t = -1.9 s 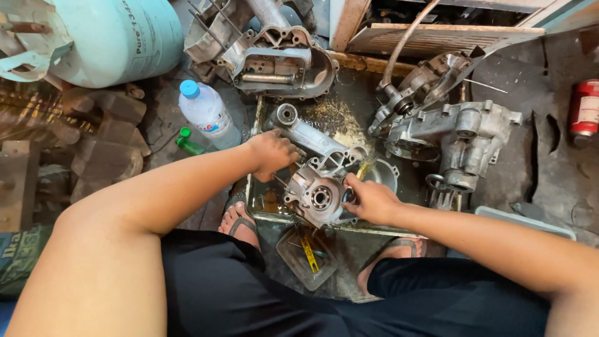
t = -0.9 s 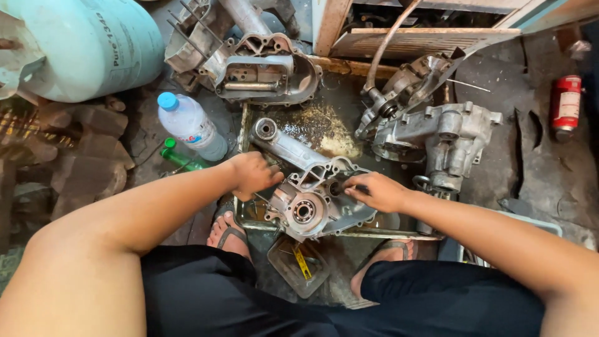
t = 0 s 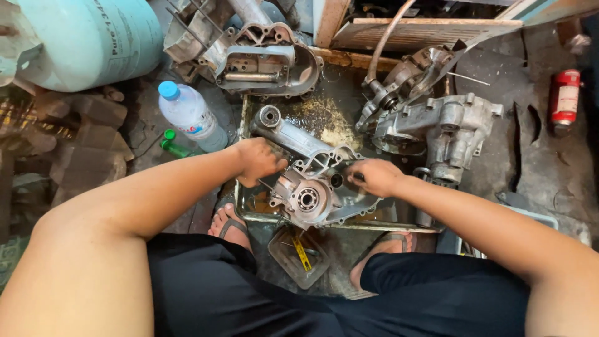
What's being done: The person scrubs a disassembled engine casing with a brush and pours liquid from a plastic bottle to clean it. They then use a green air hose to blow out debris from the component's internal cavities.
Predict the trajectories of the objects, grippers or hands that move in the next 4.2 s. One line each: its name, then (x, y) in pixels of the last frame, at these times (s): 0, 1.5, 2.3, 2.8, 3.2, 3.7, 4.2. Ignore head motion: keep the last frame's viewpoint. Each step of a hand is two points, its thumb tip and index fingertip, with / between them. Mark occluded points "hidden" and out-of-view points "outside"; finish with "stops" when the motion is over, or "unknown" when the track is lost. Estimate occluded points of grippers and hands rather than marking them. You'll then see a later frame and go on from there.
silver engine casing half with ball bearing: (315, 181) (324, 175) (306, 177) (313, 179) (313, 176) (300, 188) (306, 183)
small yellow-handled brush: (355, 176) (293, 116) (265, 103) (289, 122) (295, 121) hidden hidden
left hand: (256, 183)/(280, 162) (271, 167)/(285, 152) (257, 166)/(268, 147) (258, 174)/(289, 142) (259, 173)/(285, 137) (260, 176)/(264, 167) (258, 173)/(270, 161)
right hand: (348, 179)/(350, 178) (286, 119)/(276, 116) (252, 42)/(252, 71) (309, 85)/(304, 108) (315, 78)/(320, 69) (205, 145)/(183, 93) (186, 127)/(173, 93)

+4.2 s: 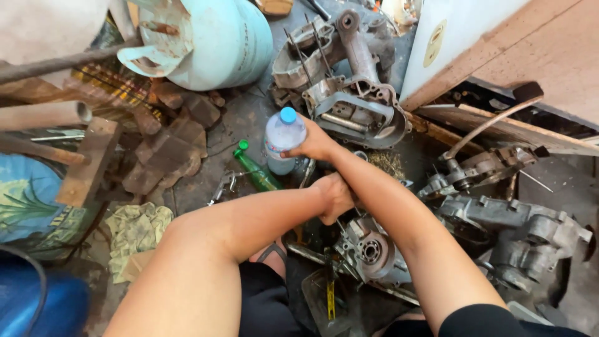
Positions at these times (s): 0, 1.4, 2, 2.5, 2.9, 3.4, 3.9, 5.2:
silver engine casing half with ball bearing: (374, 241) (395, 234) (397, 236) (401, 235) (402, 233) (402, 236) (406, 237) (401, 238)
clear plastic bottle with blue cap: (284, 141) (531, 312) outside (589, 336) (587, 331) outside outside outside
left hand: (331, 216)/(342, 206) (341, 204)/(373, 190) (348, 209)/(374, 190) (355, 207)/(374, 188) (355, 208)/(373, 189) (359, 206)/(372, 190) (360, 215)/(378, 190) (352, 211)/(370, 196)
right hand: (283, 156)/(282, 121) (494, 312)/(487, 283) outside/(507, 285) (514, 328)/(512, 286) (520, 328)/(517, 285) outside/(520, 303) outside/(526, 321) outside/(497, 308)

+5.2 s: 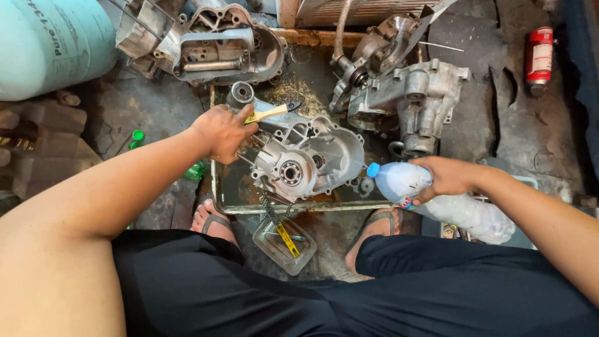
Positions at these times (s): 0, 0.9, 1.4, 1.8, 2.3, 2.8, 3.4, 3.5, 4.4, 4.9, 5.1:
clear plastic bottle with blue cap: (440, 198) (428, 197) (443, 203) (445, 204) (425, 198) (424, 197) (411, 195) (409, 195) (400, 192) (399, 194) (407, 194)
right hand: (414, 206)/(405, 181) (412, 207)/(400, 174) (418, 210)/(410, 181) (416, 211)/(410, 185) (404, 207)/(393, 175) (405, 207)/(393, 172) (393, 204)/(385, 173) (391, 203)/(386, 173) (381, 197)/(381, 170) stops

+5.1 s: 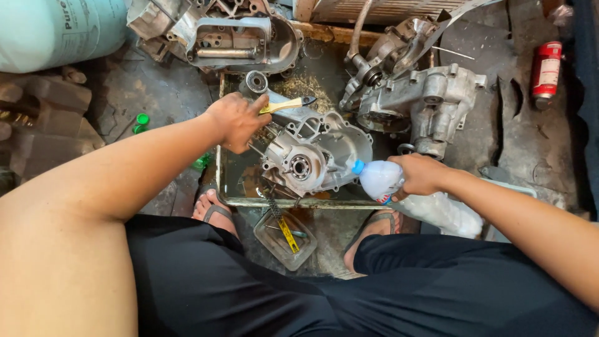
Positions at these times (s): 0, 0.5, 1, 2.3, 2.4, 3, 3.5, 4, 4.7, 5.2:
clear plastic bottle with blue cap: (416, 196) (432, 198) (477, 198) (480, 161) (477, 160) (479, 162) (503, 174) (513, 175) (518, 181) (491, 178)
right hand: (391, 199)/(387, 171) (398, 198)/(399, 174) (429, 194)/(423, 174) (423, 152)/(412, 149) (420, 152)/(410, 152) (424, 148)/(414, 146) (448, 158)/(438, 166) (464, 158)/(452, 163) (467, 166)/(460, 172) (440, 168)/(430, 161)

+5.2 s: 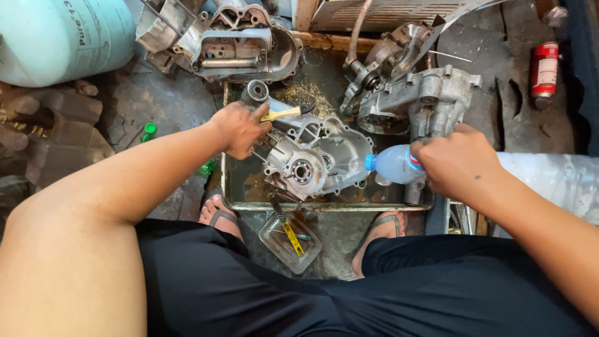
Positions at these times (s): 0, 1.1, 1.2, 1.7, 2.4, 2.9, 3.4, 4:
clear plastic bottle with blue cap: (491, 175) (471, 158) (472, 157) (468, 147) (476, 134) (482, 132) (489, 130) (500, 130)
right hand: (442, 167)/(432, 161) (419, 147)/(396, 126) (420, 147)/(397, 126) (411, 137)/(390, 117) (428, 120)/(407, 101) (436, 116)/(411, 99) (443, 117)/(424, 100) (460, 121)/(450, 125)

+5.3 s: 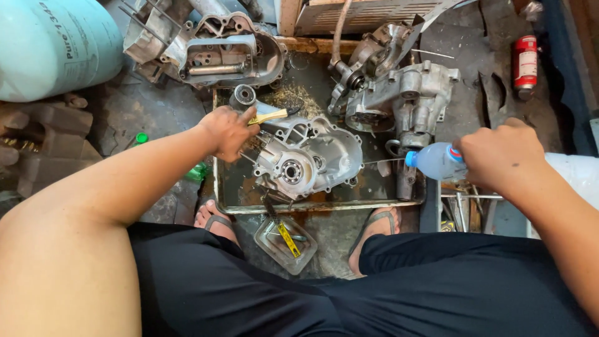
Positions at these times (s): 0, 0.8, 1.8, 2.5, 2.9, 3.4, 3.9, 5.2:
clear plastic bottle with blue cap: (519, 174) (517, 172) (514, 169) (522, 160) (507, 168) (479, 144) (454, 111) (445, 119)
left hand: (243, 148)/(258, 129) (243, 152)/(255, 133) (244, 152)/(254, 133) (244, 150)/(257, 129) (245, 150)/(257, 130) (243, 149)/(259, 128) (241, 156)/(256, 125) (241, 162)/(257, 129)
right hand: (479, 166)/(475, 164) (479, 169)/(472, 166) (479, 166)/(474, 164) (491, 156)/(487, 154) (471, 164)/(462, 159) (448, 141)/(434, 135) (413, 107)/(412, 109) (398, 117)/(397, 116)

